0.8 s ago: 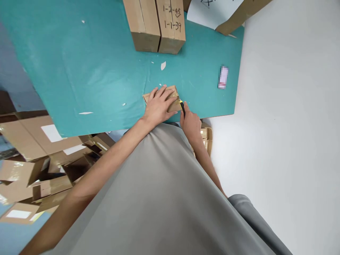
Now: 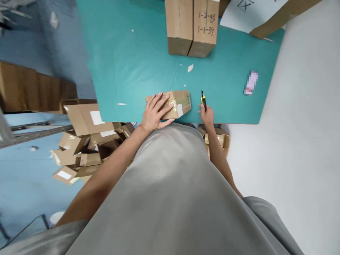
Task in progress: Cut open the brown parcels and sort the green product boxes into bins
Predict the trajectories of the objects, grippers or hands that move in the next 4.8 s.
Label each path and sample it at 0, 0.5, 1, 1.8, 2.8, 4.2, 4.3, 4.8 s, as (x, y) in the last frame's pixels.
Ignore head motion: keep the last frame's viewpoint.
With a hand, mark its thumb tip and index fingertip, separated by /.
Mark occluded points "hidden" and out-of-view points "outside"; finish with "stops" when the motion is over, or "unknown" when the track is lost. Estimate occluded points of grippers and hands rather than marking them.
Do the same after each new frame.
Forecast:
small taped brown parcel: (170, 104) (175, 106) (175, 105) (175, 105) (170, 107) (179, 103) stops
black and yellow utility knife: (203, 101) (198, 104) (168, 114) (172, 109) (198, 109) (169, 115) (168, 115) (163, 113)
left hand: (174, 120)/(174, 104) (160, 114)/(159, 106) (159, 115)/(160, 103) (159, 115)/(160, 103) (148, 115)/(147, 104) (166, 97)/(167, 94) stops
right hand: (201, 101)/(198, 106) (196, 104)/(195, 111) (172, 114)/(168, 108) (176, 108)/(173, 108) (192, 106)/(196, 112) (172, 120)/(174, 110) (170, 120)/(174, 109) (168, 119)/(171, 109)

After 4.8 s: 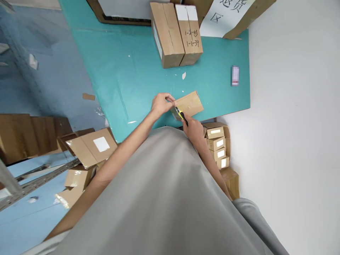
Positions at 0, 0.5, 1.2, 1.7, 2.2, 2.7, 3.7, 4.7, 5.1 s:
small taped brown parcel: (187, 106) (188, 107) (192, 102) (193, 103) (193, 104) (191, 101) (198, 96) (179, 104) (179, 106)
black and yellow utility knife: (181, 115) (186, 125) (204, 106) (205, 108) (207, 118) (212, 103) (219, 101) stops
left hand: (175, 104)/(175, 101) (176, 105)/(176, 103) (197, 111)/(200, 104) (198, 113)/(202, 105) (197, 115)/(201, 108) (189, 105)/(185, 89) (179, 99)/(178, 100) (168, 111)/(164, 114) (170, 117)/(165, 109)
right hand: (184, 120)/(182, 112) (190, 131)/(188, 123) (207, 109)/(205, 100) (210, 111)/(207, 103) (210, 120)/(209, 113) (212, 105)/(215, 101) (212, 93)/(208, 93) (189, 98)/(190, 104) (187, 99)/(187, 91)

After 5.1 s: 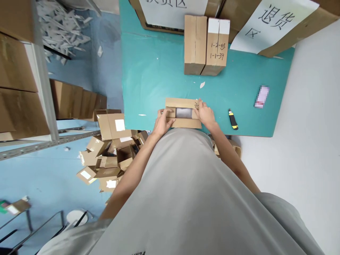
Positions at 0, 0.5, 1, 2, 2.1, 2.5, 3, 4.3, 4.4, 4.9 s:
white foam wrapping sheet: (184, 113) (184, 113) (184, 113) (188, 113) (188, 112) (186, 109) (191, 109) (202, 113) stops
white product in clear plastic bag: hidden hidden hidden hidden (191, 112) (192, 108) (194, 108) (205, 109) (205, 109) (208, 102)
left hand: (173, 121)/(172, 112) (174, 121)/(176, 115) (175, 121)/(174, 114) (176, 113)/(180, 112) (175, 112)/(180, 111) (174, 111)/(172, 112) (179, 110)/(170, 109) (179, 110)/(174, 105) (179, 110)/(174, 105) (181, 117)/(176, 101)
right hand: (195, 108)/(199, 101) (196, 93)/(199, 97) (187, 112)/(185, 110) (194, 118)/(195, 105) (194, 118)/(196, 104) (193, 116)/(199, 99) (194, 118)/(197, 104) (218, 113)/(217, 116) (218, 114)/(218, 117) (222, 109)/(222, 115)

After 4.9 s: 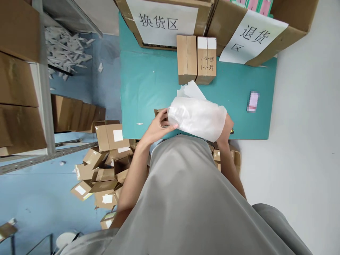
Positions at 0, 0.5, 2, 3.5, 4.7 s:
white foam wrapping sheet: (196, 117) (182, 124) (162, 112) (166, 117) (166, 117)
white product in clear plastic bag: (201, 108) (216, 99) (195, 104) (180, 111) (185, 112)
left hand: (176, 123)/(171, 108) (166, 121)/(160, 113) (189, 116)/(186, 110) (173, 108)/(172, 107) (175, 111)/(175, 106)
right hand: (214, 114)/(215, 120) (232, 109)/(231, 113) (212, 114)/(217, 112) (191, 122)/(189, 114) (199, 117)/(190, 116)

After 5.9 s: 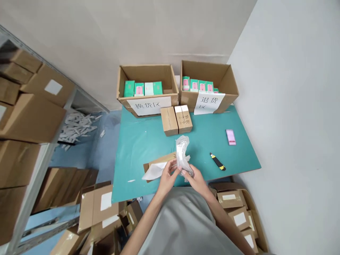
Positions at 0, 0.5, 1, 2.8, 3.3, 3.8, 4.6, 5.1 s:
small taped brown parcel: (161, 165) (161, 165) (161, 165) (107, 254) hidden hidden hidden hidden
white foam wrapping sheet: (155, 171) (155, 171) (155, 171) (118, 247) hidden hidden hidden hidden
white product in clear plastic bag: (183, 155) (190, 152) (206, 66) hidden hidden hidden hidden hidden
left hand: (183, 166)/(179, 160) (193, 157)/(189, 152) (170, 49)/(164, 43) outside outside (146, 191)/(158, 189) (195, 150)/(194, 150) (174, 154)/(177, 149)
right hand: (181, 170)/(180, 167) (190, 161)/(184, 160) (210, 69)/(205, 67) outside/(100, 244) outside unknown

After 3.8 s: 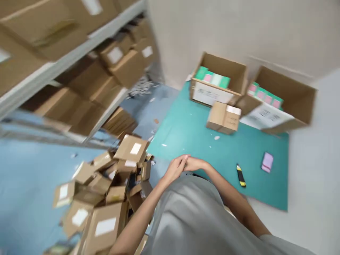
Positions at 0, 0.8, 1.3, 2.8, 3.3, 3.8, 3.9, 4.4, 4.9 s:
brown parcel with white labels and handwritten numbers: (231, 120) (231, 120) (232, 119) (204, 154) (204, 151) (202, 152) (202, 152) (204, 152) (201, 156)
left hand: (188, 156)/(192, 161) (239, 150)/(235, 150) (214, 143)/(216, 141) (189, 159)/(192, 149) (193, 147)/(190, 146) (188, 155)/(187, 153) (189, 156)/(188, 153) (191, 145)/(190, 146) (187, 155)/(185, 152)

